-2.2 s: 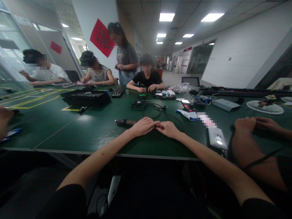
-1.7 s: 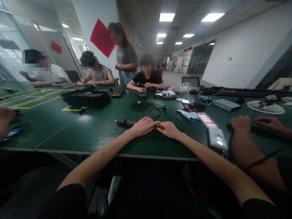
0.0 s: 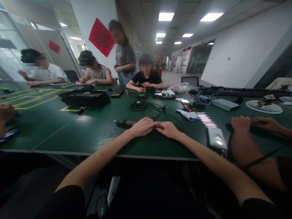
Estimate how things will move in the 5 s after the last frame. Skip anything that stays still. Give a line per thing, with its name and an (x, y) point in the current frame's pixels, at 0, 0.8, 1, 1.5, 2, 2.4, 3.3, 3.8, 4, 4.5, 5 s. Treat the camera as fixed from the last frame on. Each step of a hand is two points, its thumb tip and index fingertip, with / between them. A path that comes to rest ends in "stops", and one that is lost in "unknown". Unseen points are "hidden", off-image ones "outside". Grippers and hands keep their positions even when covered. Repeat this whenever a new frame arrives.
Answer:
left hand: (152, 129)/(160, 122) (152, 129)/(159, 123) (152, 129)/(159, 123) (153, 129)/(159, 122) (152, 129)/(159, 122) (153, 129)/(159, 122) (153, 128)/(156, 124) (152, 128)/(153, 126) stops

